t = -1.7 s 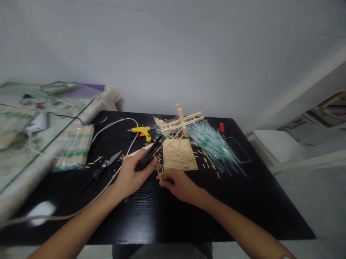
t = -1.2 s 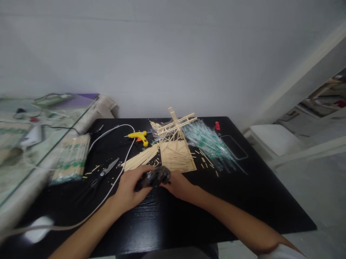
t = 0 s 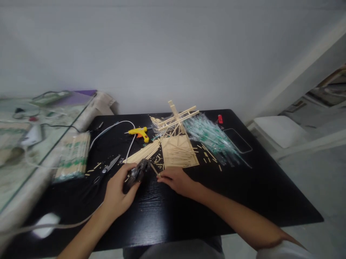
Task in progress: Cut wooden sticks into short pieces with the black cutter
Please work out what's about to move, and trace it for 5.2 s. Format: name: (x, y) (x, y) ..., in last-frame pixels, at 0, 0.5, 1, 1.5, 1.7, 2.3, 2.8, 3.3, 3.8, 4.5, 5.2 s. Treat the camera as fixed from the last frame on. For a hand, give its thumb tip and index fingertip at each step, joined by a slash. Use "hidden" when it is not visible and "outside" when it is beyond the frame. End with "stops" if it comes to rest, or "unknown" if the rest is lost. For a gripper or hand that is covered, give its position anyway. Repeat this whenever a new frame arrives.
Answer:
black cutter: (137, 175) (139, 183) (147, 184) (147, 183) (148, 181) (154, 171) (160, 169) (164, 168) (160, 176) (158, 169) (143, 157)
thin wooden stick: (155, 171) (155, 171) (154, 171) (153, 171) (154, 170) (168, 177) (169, 169) (174, 168) (174, 178) (177, 172) (176, 201)
left hand: (138, 177)/(139, 168) (136, 188)/(136, 176) (142, 187)/(141, 180) (133, 189)/(136, 188) (130, 188)/(135, 188) (151, 175)/(149, 170) (158, 172)/(150, 178) (162, 171)/(153, 175) (161, 177)/(154, 178) (157, 169)/(145, 176) (157, 167)/(158, 168)
right hand: (157, 180)/(157, 180) (157, 180)/(157, 180) (159, 179)/(157, 181) (158, 179)/(161, 183) (157, 179)/(159, 182) (172, 186)/(173, 182) (169, 174)/(166, 175) (171, 172)/(169, 174) (174, 165)/(170, 165) (175, 161)/(176, 164) (166, 189)/(171, 189)

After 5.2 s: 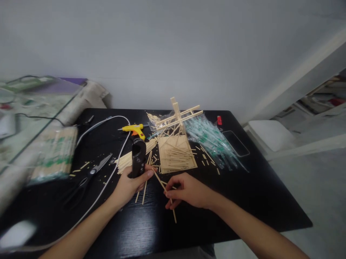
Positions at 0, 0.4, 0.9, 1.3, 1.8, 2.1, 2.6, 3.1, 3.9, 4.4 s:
black cutter: (138, 158) (136, 157) (131, 153) (131, 152) (132, 153) (132, 153) (158, 169) (160, 174) (158, 180) (158, 183)
thin wooden stick: (173, 209) (175, 202) (177, 151) hidden hidden hidden hidden hidden hidden hidden
left hand: (154, 170)/(153, 170) (152, 166)/(149, 171) (146, 161)/(144, 167) (145, 159)/(144, 165) (146, 160)/(147, 165) (147, 161)/(146, 165) (153, 174)/(157, 171) (153, 179)/(160, 175) (149, 184)/(158, 178) (146, 185)/(158, 177)
right hand: (163, 195)/(167, 194) (169, 194)/(170, 187) (182, 155)/(184, 155) (182, 170)/(180, 170) (167, 190)/(164, 181) (174, 183)/(165, 179) (158, 178)/(156, 178) (157, 179)/(154, 179) (160, 178)/(159, 183) (161, 178)/(159, 183)

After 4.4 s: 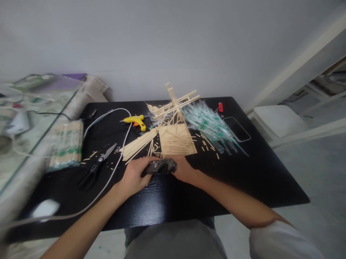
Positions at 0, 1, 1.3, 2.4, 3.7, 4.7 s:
black cutter: (159, 167) (142, 166) (147, 167) (148, 168) (148, 147) (145, 149)
wooden stick piece: hidden (161, 158) hidden hidden (173, 161) (171, 157)
left hand: (148, 170)/(159, 162) (130, 173)/(132, 163) (134, 173)/(137, 164) (130, 175)/(136, 172) (150, 149)/(146, 158) (146, 153)/(144, 159)
right hand: (162, 164)/(161, 168) (159, 168)/(158, 164) (161, 167)/(160, 156) (161, 167)/(160, 159) (172, 161)/(171, 160) (169, 154)/(171, 155)

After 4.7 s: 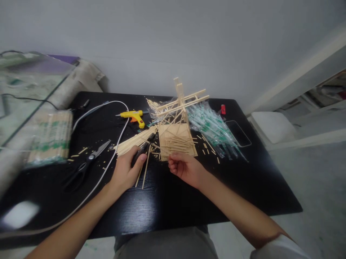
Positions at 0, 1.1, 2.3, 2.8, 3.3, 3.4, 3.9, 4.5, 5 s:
black cutter: (143, 148) (151, 156) (152, 166) (152, 163) (140, 148) stops
wooden stick piece: (171, 160) (159, 152) (168, 175) (170, 174) (163, 179) (161, 182) (171, 167) (178, 142) hidden
left hand: (145, 154)/(141, 159) (149, 160)/(146, 159) (154, 166)/(143, 172) (153, 164)/(140, 170) (148, 152)/(144, 158) (151, 158)/(149, 160) stops
right hand: (169, 156)/(171, 157) (160, 160)/(159, 164) (163, 172)/(160, 160) (164, 170)/(160, 159) (158, 179)/(153, 166) (156, 183)/(151, 172) (165, 166)/(166, 156) (183, 142)/(177, 144) (184, 150)/(180, 151)

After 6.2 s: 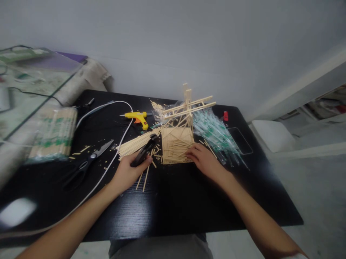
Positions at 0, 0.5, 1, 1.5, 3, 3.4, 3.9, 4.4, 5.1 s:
black cutter: (144, 151) (143, 150) (144, 151) (143, 151) (149, 158) (151, 161) (143, 152) (148, 153) (152, 157)
long wooden stick: (142, 174) (142, 174) (142, 174) (142, 174) (142, 174) (142, 174) (142, 174) (139, 171) (154, 185)
left hand: (152, 158)/(150, 162) (151, 157)/(148, 160) (151, 157)/(149, 162) (150, 157)/(148, 161) (155, 163)/(153, 166) (150, 163)/(150, 165) (146, 154)/(144, 157) (143, 158)/(141, 158) (158, 173)/(153, 173)
right hand: (187, 154)/(185, 156) (167, 152)/(166, 154) (192, 150)/(186, 149) (187, 151)/(187, 152) (157, 175)/(157, 174) (157, 175)/(162, 180) (154, 184)/(151, 181) (154, 183)/(152, 183) (161, 171)/(157, 168)

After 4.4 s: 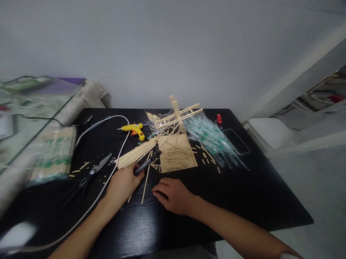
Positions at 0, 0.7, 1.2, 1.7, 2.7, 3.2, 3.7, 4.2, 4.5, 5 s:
black cutter: (147, 163) (150, 167) (131, 153) (144, 167) (156, 176) (156, 177) stops
long wooden stick: (136, 183) (148, 195) (167, 161) (172, 206) (180, 184) stops
left hand: (142, 169)/(140, 170) (157, 183)/(152, 183) (144, 163)/(140, 171) (154, 172)/(151, 177) (146, 181)/(152, 172) (147, 181)/(152, 172) (146, 182)/(152, 175) (147, 182)/(152, 176) (147, 182)/(152, 176) (145, 183)/(147, 183)
right hand: (154, 194)/(152, 194) (159, 181)/(155, 178) (179, 160)/(178, 160) (158, 189)/(159, 186) (169, 176)/(167, 181) (169, 176)/(167, 182) stops

